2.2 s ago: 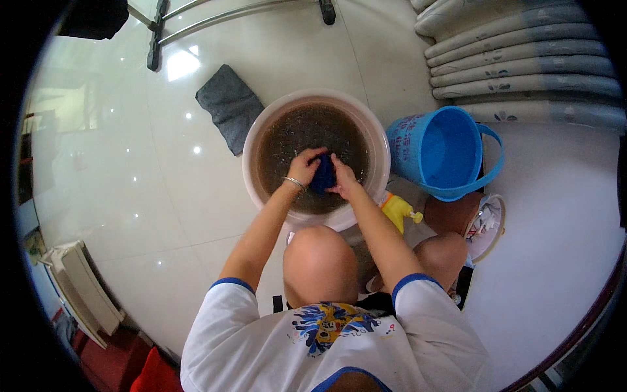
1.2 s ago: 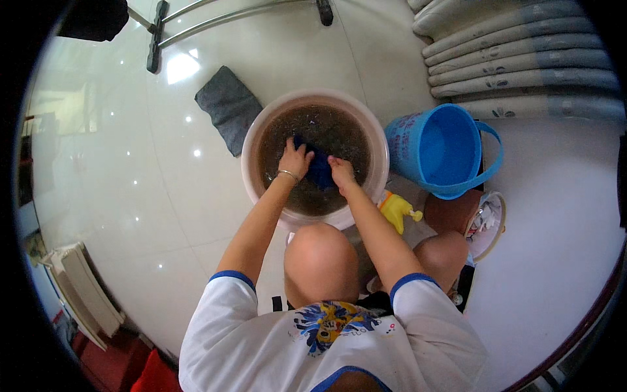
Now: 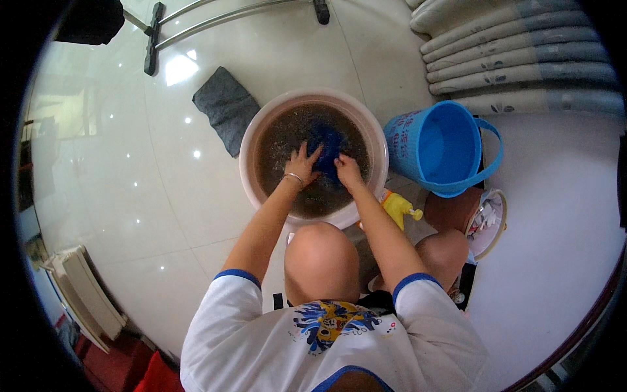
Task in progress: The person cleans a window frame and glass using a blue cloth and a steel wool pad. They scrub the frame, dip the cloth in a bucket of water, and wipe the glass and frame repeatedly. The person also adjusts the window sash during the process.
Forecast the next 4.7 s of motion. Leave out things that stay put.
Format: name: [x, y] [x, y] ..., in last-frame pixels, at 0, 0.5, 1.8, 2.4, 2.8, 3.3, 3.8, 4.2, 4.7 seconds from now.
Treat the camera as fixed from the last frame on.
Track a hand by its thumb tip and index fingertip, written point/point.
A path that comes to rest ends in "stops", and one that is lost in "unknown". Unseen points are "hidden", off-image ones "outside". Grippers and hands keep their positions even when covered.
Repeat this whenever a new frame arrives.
blue cloth: [327, 149] [343, 160] [336, 159] [328, 178] [320, 195] [308, 222] hidden hidden hidden
left hand: [316, 171]/[319, 146] [340, 173]/[340, 155] [340, 153]/[336, 153] [343, 179]/[341, 166] [342, 184]/[333, 176] [323, 237]/[315, 208] unknown
right hand: [336, 158]/[340, 154] [337, 155]/[327, 156] [353, 137]/[345, 143] [328, 135]/[319, 136] [323, 144]/[317, 155] [319, 205]/[318, 196] unknown

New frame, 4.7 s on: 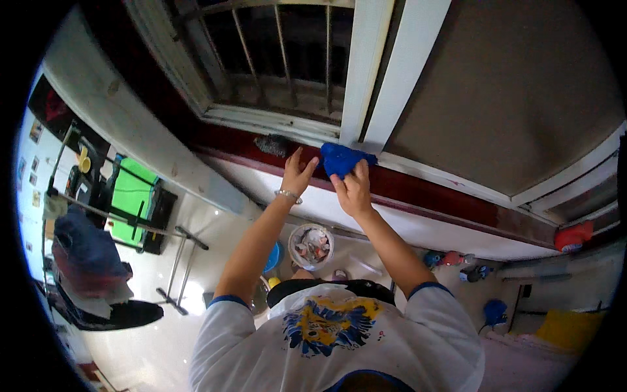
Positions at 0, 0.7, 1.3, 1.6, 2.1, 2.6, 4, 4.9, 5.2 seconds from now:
blue cloth: [345, 160] [383, 17] outside [355, 110] outside [358, 139] [432, 174] [443, 177] [412, 111]
white-framed sliding mesh screen: [509, 88] [509, 88] [509, 88] [509, 88] [509, 88] [509, 88] [561, 124] [613, 120] [613, 120]
left hand: [315, 161]/[300, 148] [293, 165]/[291, 146] [303, 167]/[302, 148] [303, 177]/[303, 158] [298, 183]/[297, 167] [297, 187]/[298, 173] [433, 122]/[427, 97] [460, 150]/[469, 128] [349, 134]/[353, 117]
right hand: [332, 176]/[340, 175] [355, 22]/[361, 11] outside [346, 107]/[350, 106] outside [346, 145]/[346, 140] [419, 188]/[421, 176] [412, 178]/[416, 173] [394, 120]/[400, 116]

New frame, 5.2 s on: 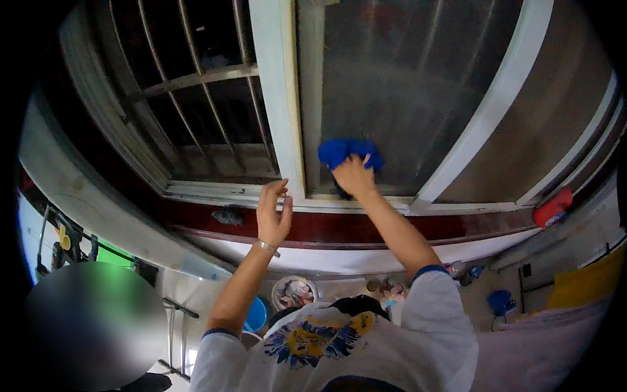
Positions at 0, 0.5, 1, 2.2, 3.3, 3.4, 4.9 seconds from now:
blue cloth: [350, 155] [356, 31] [341, 91] [314, 200] [331, 204] [335, 203] [313, 205]
cream-framed sliding glass window sash: [431, 69] [431, 69] [431, 69] [431, 69] [431, 69] [431, 69] [296, 107]
left hand: [289, 197]/[288, 181] [266, 213]/[264, 199] [263, 229]/[260, 216] [284, 233]/[282, 222] [270, 245]/[267, 233] [268, 246]/[265, 234] [207, 158]/[180, 151]
right hand: [333, 168]/[339, 162] [312, 42]/[329, 33] [326, 113]/[337, 105] [311, 211]/[311, 203] [321, 211]/[320, 205] [327, 210]/[326, 205] [311, 211]/[313, 209]

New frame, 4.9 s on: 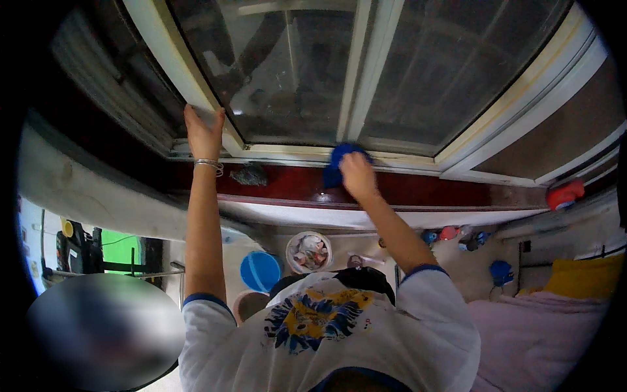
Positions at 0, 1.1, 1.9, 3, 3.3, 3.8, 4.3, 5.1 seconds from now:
blue cloth: [346, 161] [385, 161] [421, 164] [414, 124] [332, 111] [283, 99] [257, 29] hidden
cream-framed sliding glass window sash: [358, 49] [362, 45] [360, 31] [367, 25] [375, 14] outside outside outside
left hand: [223, 109]/[189, 103] [222, 108]/[187, 103] [219, 107]/[185, 102] [222, 112]/[188, 106] [227, 110]/[193, 102] [230, 111]/[197, 102] [212, 108]/[202, 101] [210, 111]/[204, 103]
right hand: [344, 167]/[345, 165] [371, 168]/[370, 165] [425, 163]/[429, 159] [392, 141]/[410, 122] [336, 124]/[319, 107] [290, 106]/[280, 94] unknown

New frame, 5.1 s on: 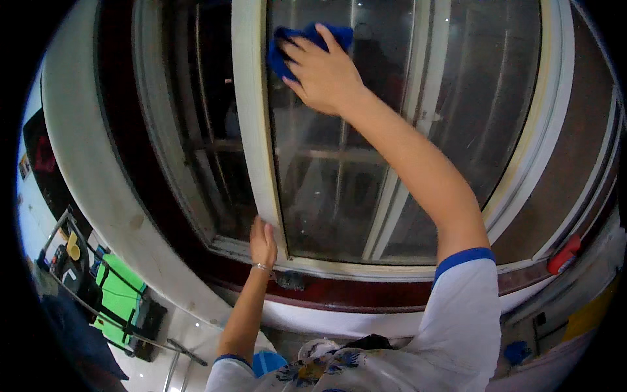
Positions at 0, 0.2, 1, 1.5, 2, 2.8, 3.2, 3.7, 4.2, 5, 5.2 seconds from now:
blue cloth: [306, 47] outside outside outside [298, 93] [415, 184] [473, 110] [431, 251] [519, 76] [530, 21] outside
cream-framed sliding glass window sash: [411, 113] [419, 100] [420, 89] [405, 89] [408, 104] [404, 109] [403, 109] [411, 108] [411, 104] [404, 94] [405, 91]
left hand: [266, 223]/[258, 215] [267, 224]/[259, 215] [270, 229]/[259, 219] [270, 230]/[256, 221] [268, 228]/[258, 218] [255, 223]/[243, 214] [260, 246]/[241, 235] [294, 245]/[277, 232] [294, 237]/[277, 221] [259, 189]/[236, 178] [260, 189]/[233, 181]
right hand: [289, 84]/[285, 64] [303, 15]/[304, 3] outside outside [280, 124]/[284, 94] [399, 201]/[408, 176] [451, 135]/[461, 111] [414, 259]/[423, 249] [503, 82]/[511, 76] [518, 17]/[523, 25] outside

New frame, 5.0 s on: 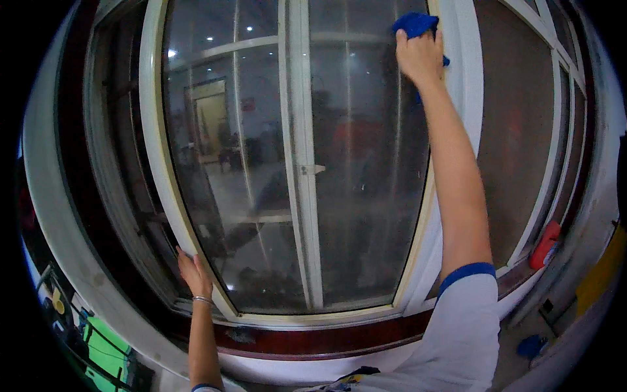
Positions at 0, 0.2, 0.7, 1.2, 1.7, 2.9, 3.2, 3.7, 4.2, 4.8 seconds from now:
blue cloth: [417, 29] outside outside [255, 4] [204, 43] outside [436, 6] [410, 169] [366, 141] [303, 275]
cream-framed sliding glass window sash: [299, 152] [296, 151] [304, 146] [314, 142] [320, 141] [309, 145] [302, 148] [299, 165] [299, 169] [327, 164]
left hand: [195, 255]/[177, 247] [195, 255]/[174, 249] [203, 262]/[184, 253] [211, 261]/[187, 253] [208, 262]/[185, 253] [204, 259]/[184, 253] [201, 259]/[182, 254] [197, 256]/[178, 252] [195, 255]/[177, 251] [213, 307]/[192, 294]
right hand: [399, 31]/[413, 37] [397, 2]/[413, 5] outside outside [163, 47]/[183, 30] outside outside [394, 172]/[415, 161] [344, 155]/[368, 130] [294, 287]/[286, 276]

